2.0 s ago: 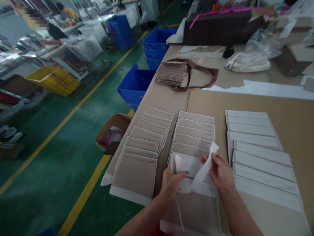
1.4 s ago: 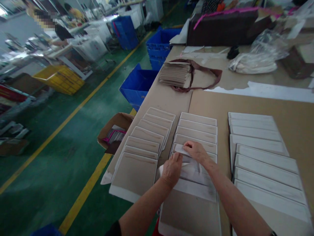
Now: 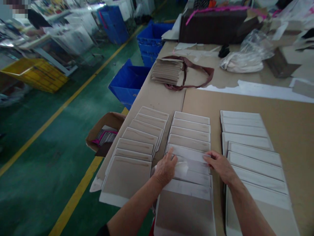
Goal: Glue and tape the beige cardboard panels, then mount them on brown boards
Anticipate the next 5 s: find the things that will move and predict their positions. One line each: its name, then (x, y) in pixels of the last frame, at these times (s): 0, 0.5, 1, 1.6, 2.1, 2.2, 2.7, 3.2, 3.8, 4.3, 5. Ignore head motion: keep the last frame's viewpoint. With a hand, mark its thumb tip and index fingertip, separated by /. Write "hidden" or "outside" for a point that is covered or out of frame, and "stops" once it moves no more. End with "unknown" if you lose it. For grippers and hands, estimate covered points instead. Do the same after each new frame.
bunch of white strips: (174, 169) (175, 168) (175, 168) (166, 164) (177, 182) (177, 181) (172, 166) (170, 155) (170, 154) (178, 152) (177, 151)
white tape strip: hidden hidden hidden hidden hidden hidden (196, 156) (187, 144) (186, 144) (189, 143) (189, 142)
left hand: (172, 164)/(176, 160) (171, 165)/(175, 159) (170, 163)/(175, 157) (174, 159)/(172, 156) (187, 164)/(187, 167) (185, 161)/(186, 164) (184, 163)/(180, 161) (174, 150)/(177, 148) (174, 150)/(176, 148) (174, 151)/(177, 148) (172, 152)/(176, 149)
right hand: (204, 157)/(203, 158) (204, 155)/(205, 154) (209, 155)/(211, 153) (206, 153)/(204, 157) (186, 157)/(189, 163) (188, 156)/(188, 159) (207, 143)/(208, 144) (178, 137)/(178, 139) (176, 137)/(177, 139) (176, 136)/(177, 138) (204, 143)/(205, 145)

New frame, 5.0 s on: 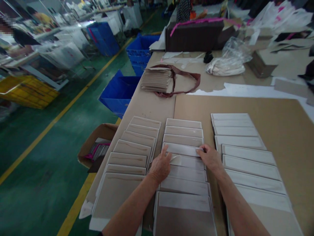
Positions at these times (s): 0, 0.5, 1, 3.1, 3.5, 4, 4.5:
bunch of white strips: (172, 161) (172, 160) (172, 160) hidden (171, 155) stops
white tape strip: hidden hidden hidden (185, 150) (173, 144) (173, 142) (174, 142)
right hand: (198, 150)/(199, 151) (198, 149)/(198, 150) (196, 149)/(194, 147) (185, 139)/(186, 141) (171, 138)/(173, 141) stops

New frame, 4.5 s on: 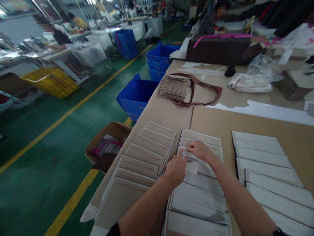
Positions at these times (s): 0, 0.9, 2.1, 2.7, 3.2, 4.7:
bunch of white strips: (187, 168) (186, 167) (183, 163) (184, 189) (188, 189) (184, 178)
left hand: (182, 167)/(185, 162) (181, 165)/(185, 161) (178, 161)/(183, 159) (198, 169)/(198, 174) (199, 168)/(198, 172) (194, 168)/(192, 165)
right hand: (187, 149)/(188, 152) (215, 158)/(216, 161) (225, 158)/(223, 158) (194, 162)/(198, 171) (197, 160)/(200, 168) (229, 145)/(228, 147)

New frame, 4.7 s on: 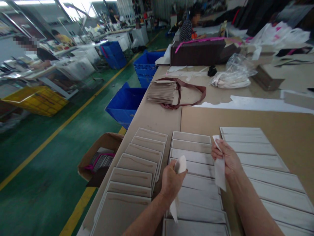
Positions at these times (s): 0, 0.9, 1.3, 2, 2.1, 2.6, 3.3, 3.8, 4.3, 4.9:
bunch of white strips: (177, 182) (177, 163) (178, 163) (180, 160) (181, 159) (181, 159) (181, 159) (181, 159) (177, 154) (181, 181)
white tape strip: (219, 164) (192, 147) (191, 148) (192, 149) (193, 148) (191, 146) stops
left hand: (186, 170)/(183, 167) (178, 157)/(181, 154) (177, 157)/(180, 155) (176, 159)/(181, 152) (176, 159)/(182, 151) (176, 159)/(180, 154) (175, 160)/(179, 154) (175, 159)/(179, 154) (173, 155)/(177, 151) (189, 160)/(189, 162)
right hand: (214, 142)/(214, 144) (178, 142)/(177, 140) (178, 141)/(178, 140) (178, 141)/(178, 140) (177, 141)/(177, 140) (202, 145)/(201, 142) (203, 145)/(203, 143) (214, 142)/(214, 139) (208, 142)/(206, 143) (182, 152)/(186, 159)

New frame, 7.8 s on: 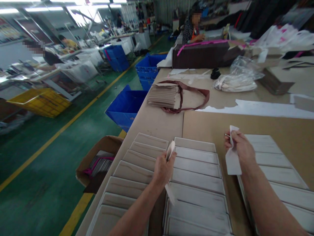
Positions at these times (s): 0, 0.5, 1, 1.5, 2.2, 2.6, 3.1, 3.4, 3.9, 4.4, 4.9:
bunch of white strips: (169, 170) (175, 163) (175, 163) (175, 162) (174, 162) (174, 162) stops
left hand: (177, 155)/(177, 159) (183, 153)/(184, 152) (182, 153)/(182, 151) (180, 153)/(182, 148) stops

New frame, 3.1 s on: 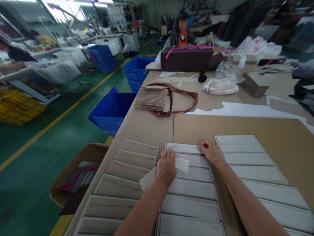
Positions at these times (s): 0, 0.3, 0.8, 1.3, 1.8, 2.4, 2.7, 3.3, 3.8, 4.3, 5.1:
right hand: (199, 146)/(201, 147) (200, 147)/(201, 148) (202, 149)/(203, 148) (203, 148)/(203, 146) (205, 148)/(205, 146) (191, 149)/(187, 148) (183, 153)/(181, 152) (172, 145)/(168, 143) (171, 146)/(168, 146) stops

